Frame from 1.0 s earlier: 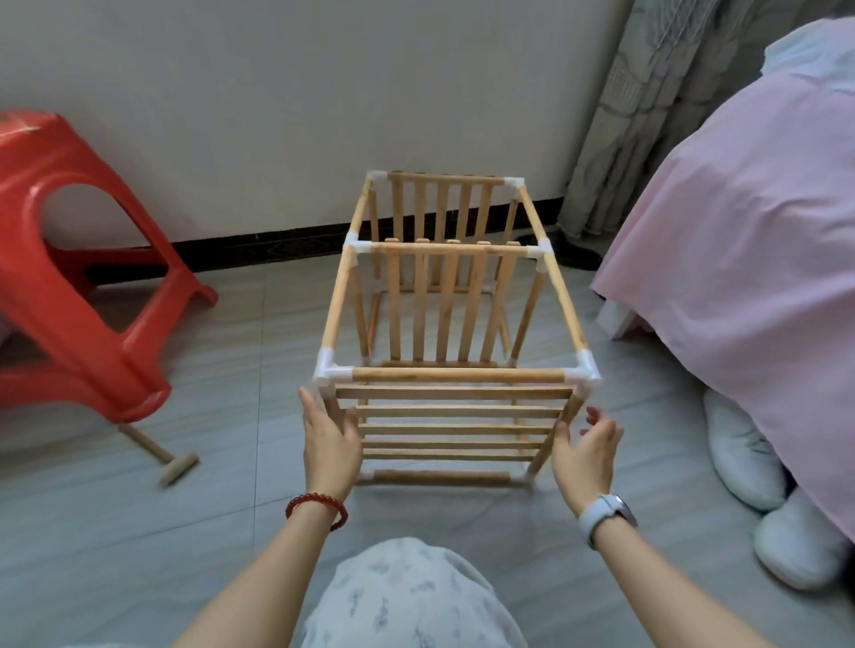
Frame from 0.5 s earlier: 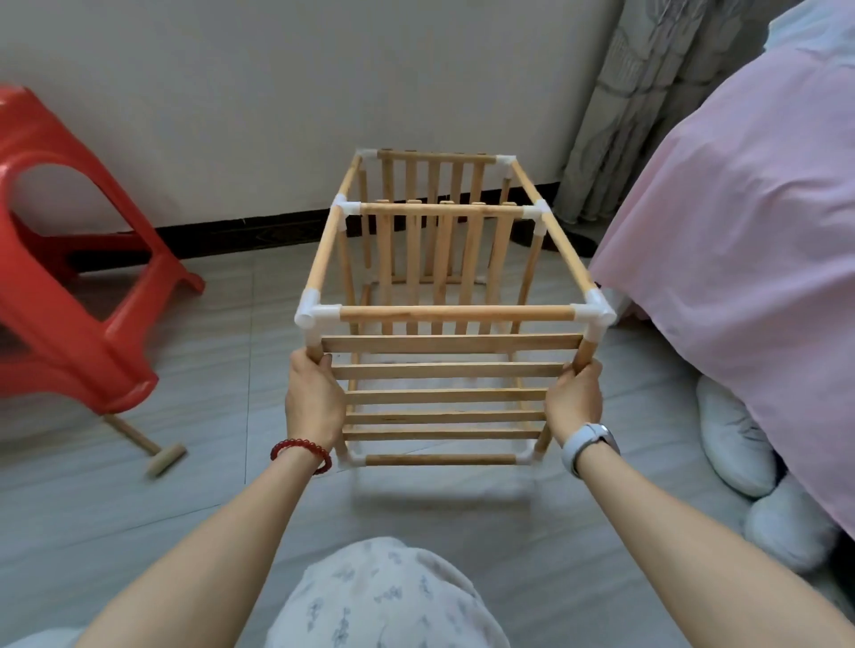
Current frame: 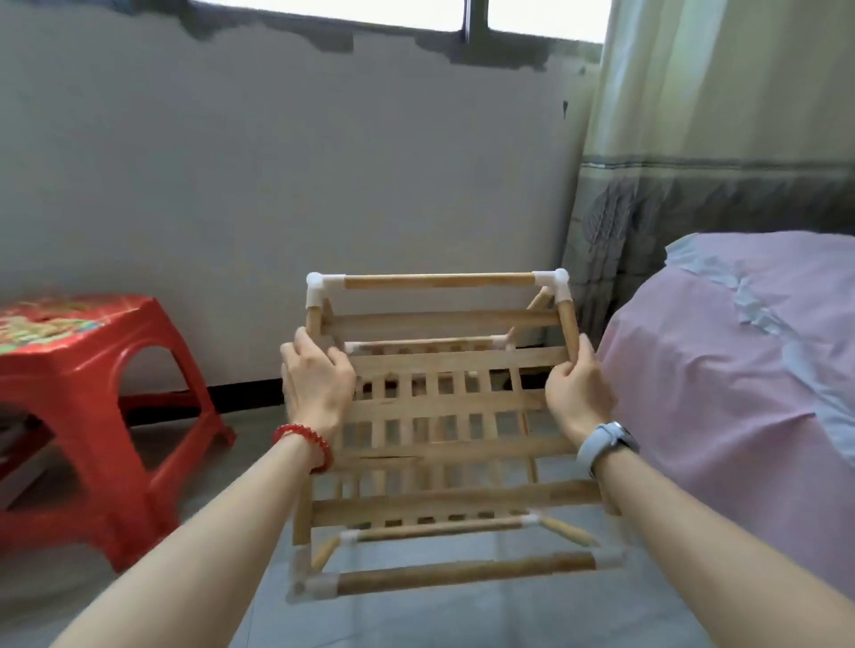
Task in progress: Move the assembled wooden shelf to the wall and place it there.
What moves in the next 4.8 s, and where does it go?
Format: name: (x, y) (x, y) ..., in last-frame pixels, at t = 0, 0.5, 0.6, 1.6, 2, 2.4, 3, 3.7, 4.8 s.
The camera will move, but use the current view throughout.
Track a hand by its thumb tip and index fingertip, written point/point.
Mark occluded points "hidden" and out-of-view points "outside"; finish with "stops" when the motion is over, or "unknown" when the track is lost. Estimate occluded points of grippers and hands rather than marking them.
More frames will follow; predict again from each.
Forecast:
wooden slatted shelf: (448, 428) (432, 374) (425, 361) (423, 310) (423, 331) (398, 318) outside hidden hidden
left hand: (328, 344)/(308, 331) (376, 307)/(358, 295) (371, 296)/(356, 290) (308, 342)/(298, 305) (306, 343)/(288, 347) (251, 329)/(236, 344) unknown
right hand: (571, 365)/(584, 330) (482, 302)/(490, 282) (472, 292)/(480, 278) (526, 315)/(532, 294) (524, 311)/(527, 306) (509, 289)/(512, 297) (137, 163)/(160, 179) unknown

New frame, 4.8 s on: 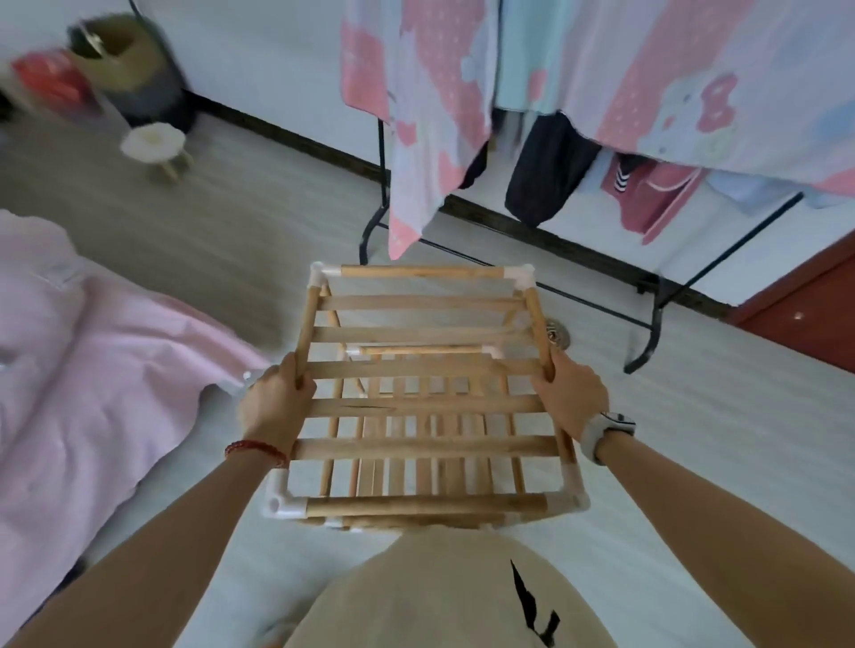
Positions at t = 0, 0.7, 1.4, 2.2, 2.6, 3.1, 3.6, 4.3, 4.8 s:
wooden slatted shelf: (425, 391) (284, 176) (171, 70) outside outside (193, 21) (212, 39) stops
left hand: (299, 374)/(300, 372) (182, 176)/(185, 186) (84, 67)/(85, 76) outside outside (161, 6)/(161, 11) (181, 25)/(182, 29) (182, 29)/(184, 33) (184, 28)/(186, 26)
right hand: (536, 370)/(544, 372) (353, 137)/(356, 138) (232, 39)/(236, 39) outside outside (232, 27)/(234, 30) (245, 50)/(246, 52) (246, 52)/(249, 54) (242, 52)/(255, 52)

